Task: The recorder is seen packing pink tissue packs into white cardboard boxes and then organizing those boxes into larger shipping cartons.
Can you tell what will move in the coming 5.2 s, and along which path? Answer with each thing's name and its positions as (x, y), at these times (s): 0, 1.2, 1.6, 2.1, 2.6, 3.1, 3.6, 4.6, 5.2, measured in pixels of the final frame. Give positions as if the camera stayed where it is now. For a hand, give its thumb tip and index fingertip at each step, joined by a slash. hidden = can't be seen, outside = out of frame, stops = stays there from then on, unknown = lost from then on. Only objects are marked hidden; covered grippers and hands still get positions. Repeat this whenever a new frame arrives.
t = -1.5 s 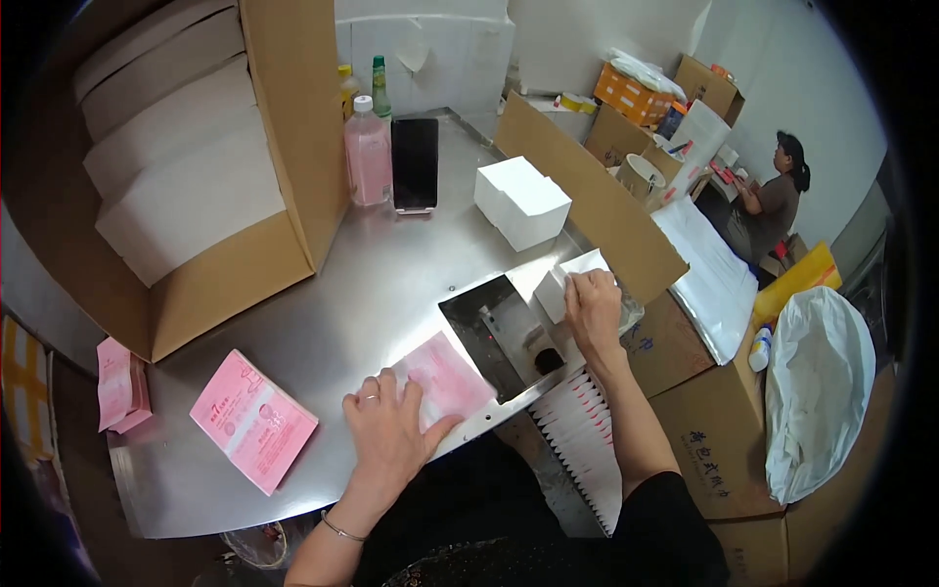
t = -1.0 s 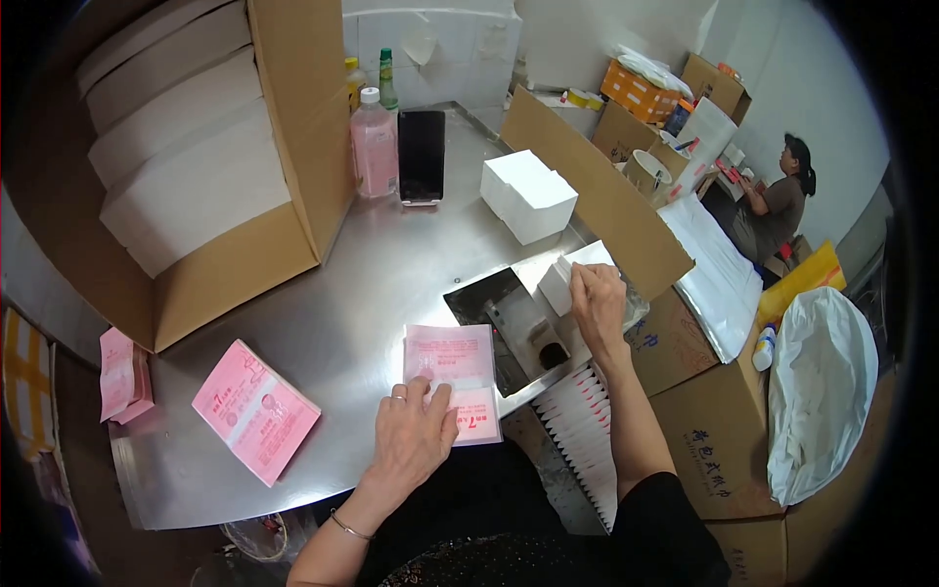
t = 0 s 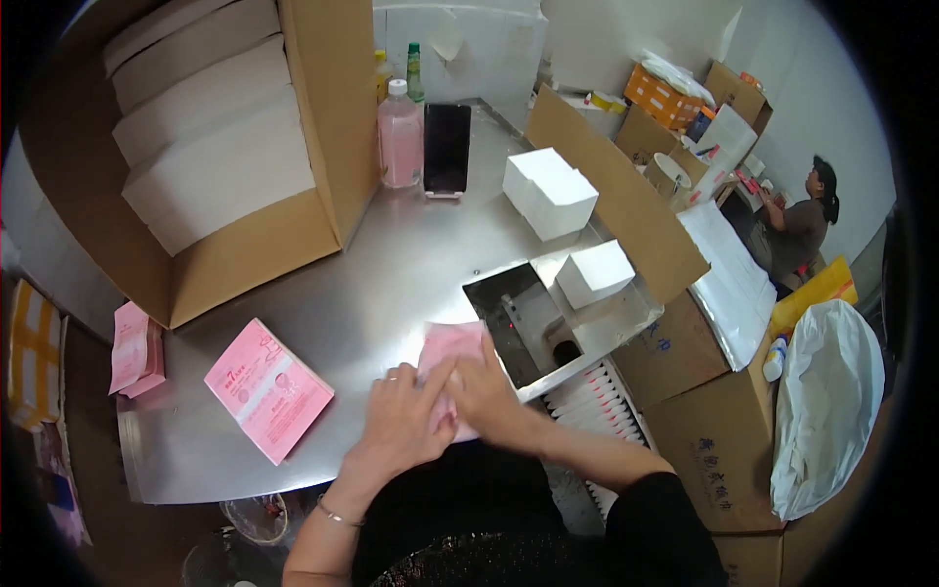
pink tissue wrapper: (268, 390) (443, 369) (448, 349) (452, 371) (455, 358) (505, 329) (544, 330) hidden hidden
pink tissue wrapper: hidden (270, 390) (270, 390) (270, 390) (270, 390) (270, 390) (331, 365) (427, 372) (448, 367)
folded white tissues: hidden hidden hidden (598, 271) (455, 402) hidden hidden hidden hidden
left hand: (445, 412)/(443, 354) (445, 414)/(452, 396) (459, 410)/(435, 356) (460, 402)/(433, 364) (443, 410)/(440, 360) (380, 436)/(385, 427) (341, 410)/(342, 397) (435, 399)/(421, 354) (449, 402)/(432, 378)
right hand: (445, 399)/(431, 381) (595, 282)/(595, 262) (445, 388)/(442, 369) (581, 281)/(588, 277) (475, 417)/(460, 397) (523, 333)/(521, 329) (585, 282)/(587, 282) (471, 375)/(468, 352) (589, 290)/(586, 275)

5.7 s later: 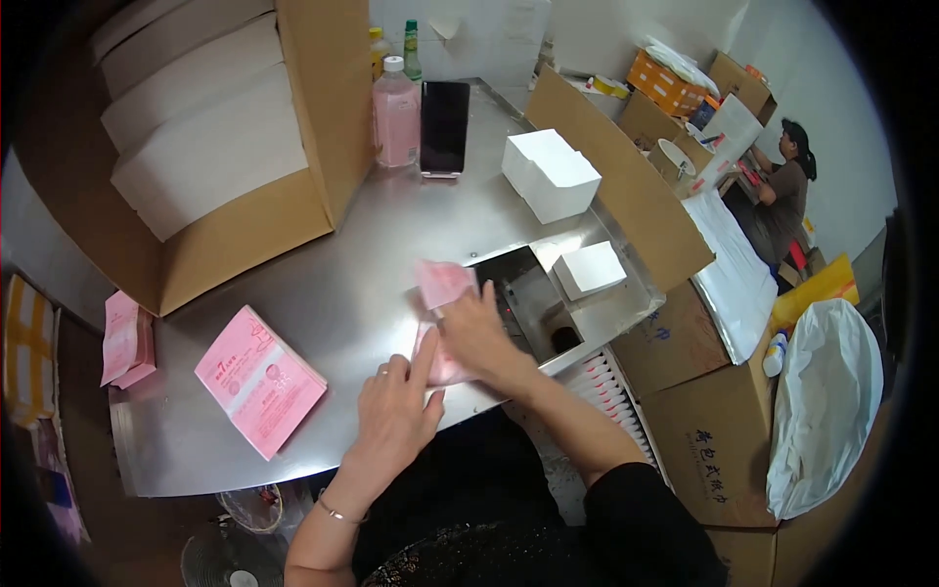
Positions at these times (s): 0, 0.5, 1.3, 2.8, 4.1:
pink tissue wrapper: (446, 320) (547, 339) hidden hidden hidden
pink tissue wrapper: (260, 382) (262, 362) (432, 338) (511, 325) hidden
pink tissue wrapper: hidden hidden (258, 379) (258, 379) (446, 359)
left hand: (434, 400)/(430, 341) (270, 406)/(260, 387) (443, 388)/(426, 336) (341, 419)/(343, 400) (451, 393)/(433, 351)
right hand: (456, 331)/(451, 316) (571, 284)/(578, 280) (430, 379)/(423, 357) (535, 315)/(534, 308) (565, 300)/(576, 278)

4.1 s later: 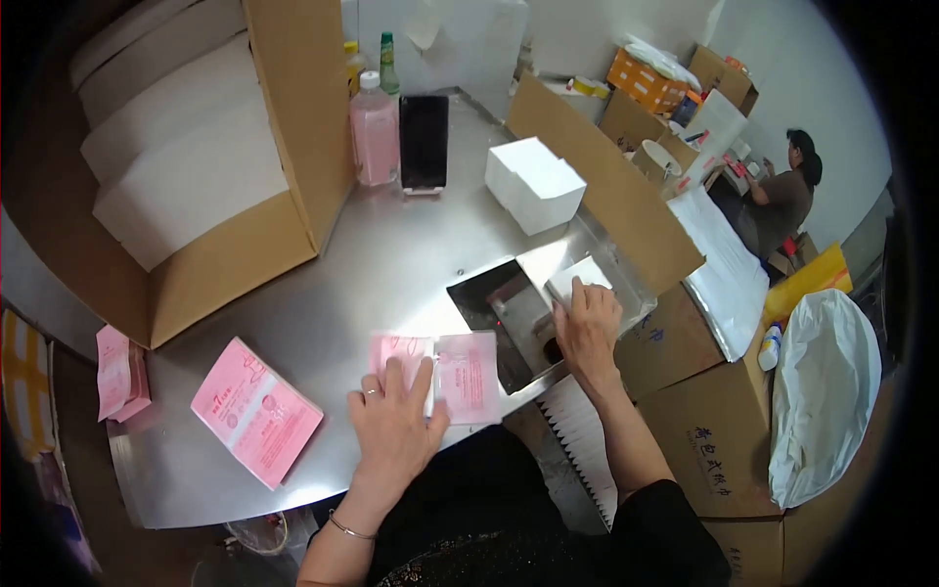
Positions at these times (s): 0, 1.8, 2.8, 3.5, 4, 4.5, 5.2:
pink tissue wrapper: (437, 377) (534, 326) hidden hidden hidden hidden hidden
pink tissue wrapper: (257, 411) (257, 411) (257, 411) (253, 387) (405, 375) (419, 369) (435, 367)
double stack of white tissues: (534, 185) (534, 185) (539, 204) (567, 237) stops
left hand: (444, 411)/(424, 370) (301, 419)/(268, 376) (267, 421)/(247, 407) (257, 408)/(250, 412) (409, 404)/(406, 396) (431, 421)/(400, 374) (454, 403)/(428, 359)
right hand: (554, 310)/(564, 287) (582, 258)/(577, 268) (502, 163)/(516, 180) (570, 216)/(572, 223) (567, 253)/(575, 255) (435, 412)/(424, 394) (570, 251)/(573, 253)

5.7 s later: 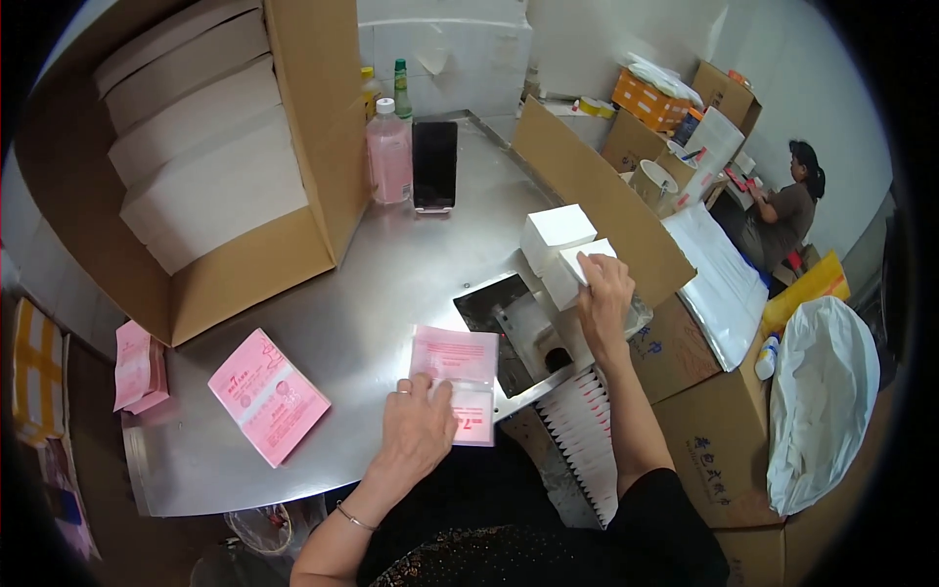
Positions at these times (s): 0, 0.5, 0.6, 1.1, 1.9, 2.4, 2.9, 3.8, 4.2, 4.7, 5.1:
pink tissue wrapper: (453, 384) (459, 343) (478, 340) (530, 341) hidden hidden hidden hidden hidden hidden hidden
pink tissue wrapper: (268, 396) (268, 396) (268, 396) (270, 389) (442, 370) (426, 386) (423, 382) (428, 374) (424, 371) (491, 334) (534, 338)
pink tissue wrapper: hidden hidden hidden hidden (270, 398) (270, 398) (270, 398) (270, 398) (270, 398) (270, 398) (263, 378)
folded white tissues: hidden hidden hidden (587, 267) (443, 384) hidden hidden hidden hidden hidden hidden
folded white tissues: hidden hidden hidden hidden hidden hidden hidden (584, 262) (432, 413) hidden hidden
left hand: (454, 415)/(446, 386) (437, 418)/(436, 367) (420, 429)/(422, 390) (275, 423)/(269, 405) (443, 423)/(437, 387) (439, 416)/(426, 375) (449, 414)/(436, 378) (440, 403)/(416, 382) (426, 418)/(417, 376) (398, 431)/(404, 417) (279, 427)/(277, 411)
right hand: (586, 281)/(584, 259) (454, 349)/(454, 338) (482, 336)/(482, 330) (568, 282)/(576, 279) (481, 402)/(467, 380) (521, 331)/(514, 307) (446, 367)/(434, 353) (573, 281)/(574, 269) (460, 421)/(445, 404) (507, 351)/(506, 344) (571, 284)/(574, 283)

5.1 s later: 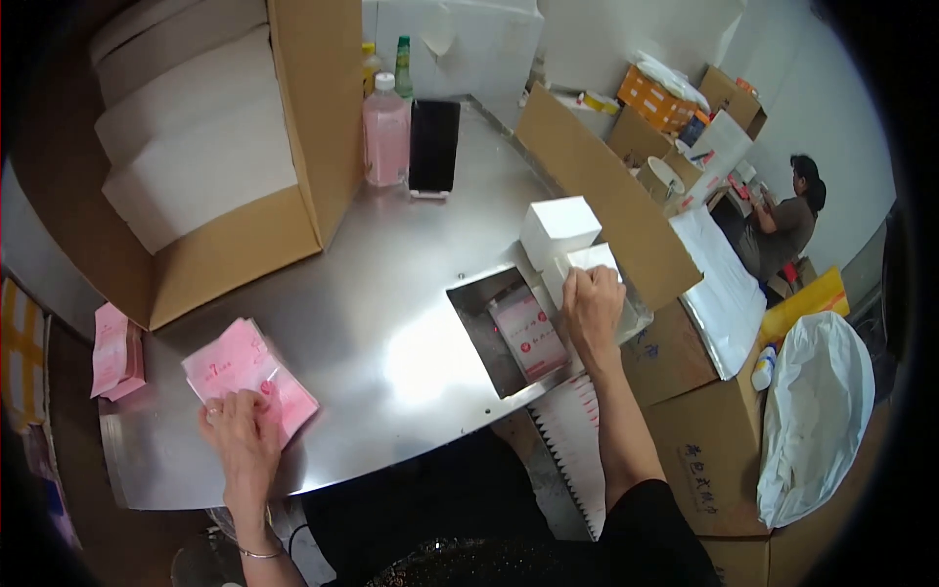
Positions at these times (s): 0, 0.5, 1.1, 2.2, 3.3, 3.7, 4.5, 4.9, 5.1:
pink tissue wrapper: (238, 370) (417, 375) (402, 379) (429, 370) (533, 349) hidden hidden hidden hidden
pink tissue wrapper: hidden (250, 394) (250, 394) (250, 394) (396, 376) (426, 369) (414, 374) (425, 364) (419, 340)
folded white tissues: hidden hidden hidden hidden (582, 268) (425, 406) hidden hidden hidden
folded white tissues: hidden hidden hidden hidden hidden hidden (584, 271) (425, 409) hidden
left hand: (255, 422)/(252, 405) (422, 411)/(421, 394) (420, 411)/(399, 365) (412, 416)/(409, 366) (389, 409)/(390, 384) (418, 425)/(404, 380) (435, 404)/(404, 367) (414, 414)/(406, 368) (428, 415)/(417, 356)
right hand: (570, 278)/(573, 278) (575, 285)/(577, 262) (449, 373)/(442, 352) (441, 422)/(426, 399) (572, 285)/(572, 281) (437, 442)/(415, 428) (570, 288)/(571, 279) (447, 421)/(432, 402) (435, 364)/(428, 344)

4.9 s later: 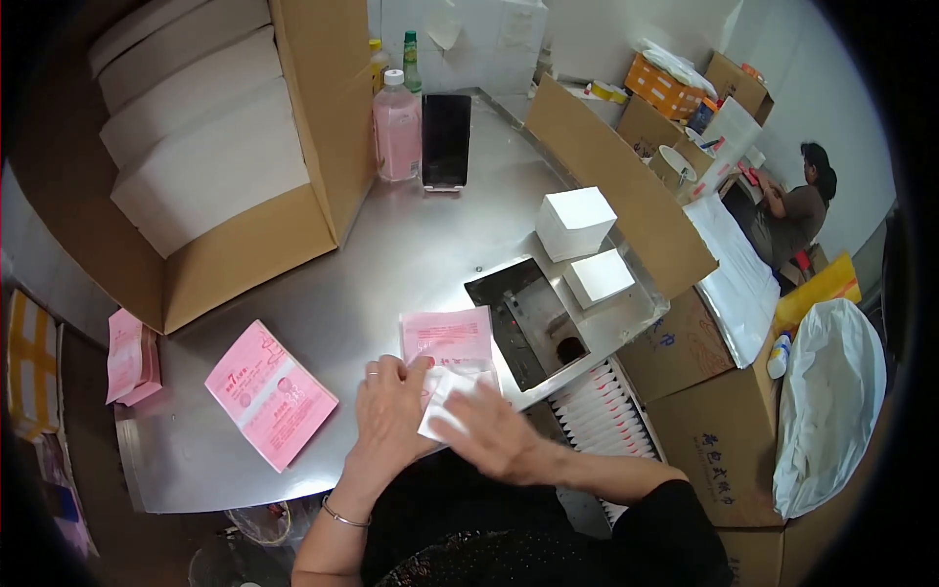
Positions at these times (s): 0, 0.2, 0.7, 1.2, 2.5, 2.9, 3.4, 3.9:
pink tissue wrapper: (448, 357) (440, 333) (551, 348) (551, 348) hidden hidden hidden hidden
pink tissue wrapper: (270, 395) (270, 395) (266, 385) (455, 370) (442, 357) (420, 355) (436, 368) (430, 373)
folded white tissues: hidden hidden hidden (603, 264) (465, 370) (424, 341) (454, 373) (432, 377)
left hand: (436, 408)/(427, 362) (450, 409)/(439, 349) (277, 428)/(267, 414) (447, 402)/(454, 389) (435, 403)/(418, 359) (436, 393)/(397, 336) (465, 400)/(439, 352) (446, 414)/(412, 348)
right hand: (469, 413)/(454, 395) (455, 357)/(447, 337) (570, 293)/(576, 282) (587, 278)/(591, 265) (472, 391)/(451, 365) (425, 386)/(405, 364) (578, 298)/(585, 276) (465, 389)/(444, 377)

